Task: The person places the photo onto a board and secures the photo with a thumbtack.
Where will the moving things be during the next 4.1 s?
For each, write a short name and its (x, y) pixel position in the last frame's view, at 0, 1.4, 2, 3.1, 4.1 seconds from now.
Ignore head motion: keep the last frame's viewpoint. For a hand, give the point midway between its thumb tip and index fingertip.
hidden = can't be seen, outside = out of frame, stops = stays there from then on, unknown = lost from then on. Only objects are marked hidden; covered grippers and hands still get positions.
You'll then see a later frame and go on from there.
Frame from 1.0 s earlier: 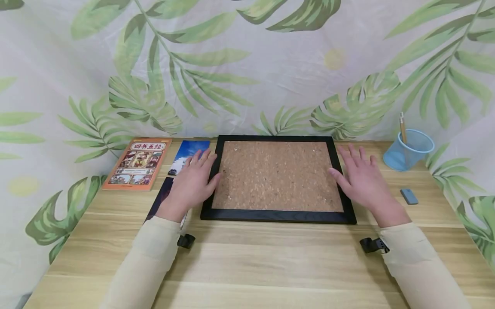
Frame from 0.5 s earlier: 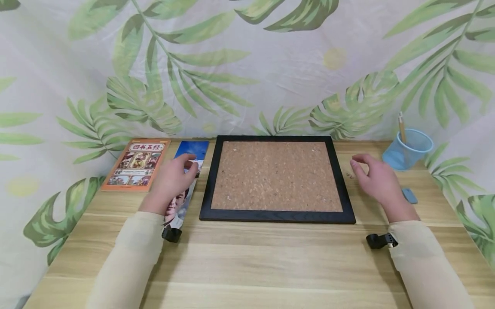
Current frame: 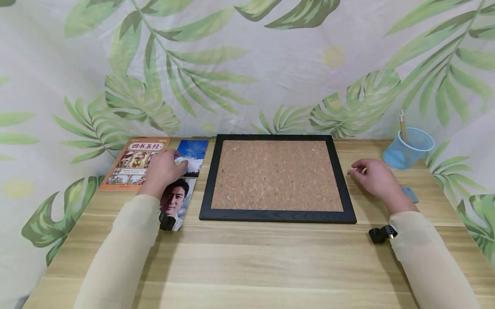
blue sky photo: (188, 158) (185, 155) (194, 158) (234, 166) (249, 170)
left hand: (175, 158) (169, 155) (175, 157) (216, 163) (231, 168)
right hand: (341, 170) (337, 171) (340, 169) (321, 169) (285, 161)

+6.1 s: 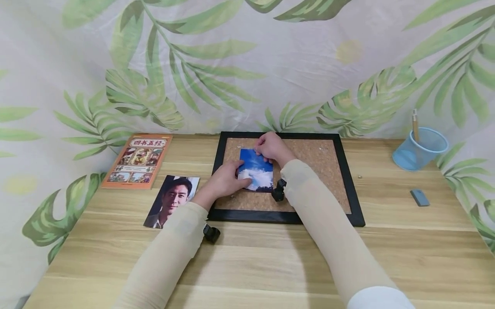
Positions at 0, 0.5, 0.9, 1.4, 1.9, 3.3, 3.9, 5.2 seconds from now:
left hand: (239, 170) (240, 170) (239, 169) (239, 169) (239, 169) (201, 171) (166, 186) (164, 192)
right hand: (247, 150) (250, 148) (250, 148) (250, 149) (250, 150) (295, 156) (339, 164) (348, 176)

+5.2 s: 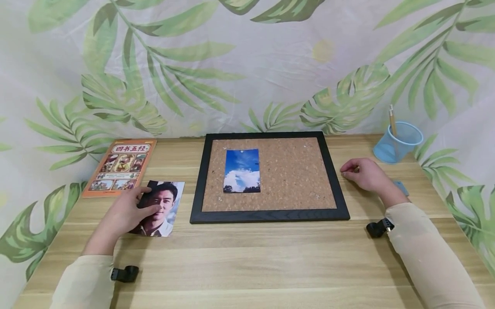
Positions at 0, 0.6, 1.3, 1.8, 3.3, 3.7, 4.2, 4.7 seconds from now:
portrait photo of a man: (158, 209) (162, 203) (199, 187) (247, 176) (291, 170) stops
small metal thumbtack: (343, 173) hidden hidden hidden hidden (298, 151) (290, 152) (288, 152)
left hand: (149, 197) (146, 190) (180, 177) (225, 170) (271, 162) stops
right hand: (332, 172) (333, 172) (335, 172) (332, 171) (301, 155) (288, 151) (280, 149) (278, 149)

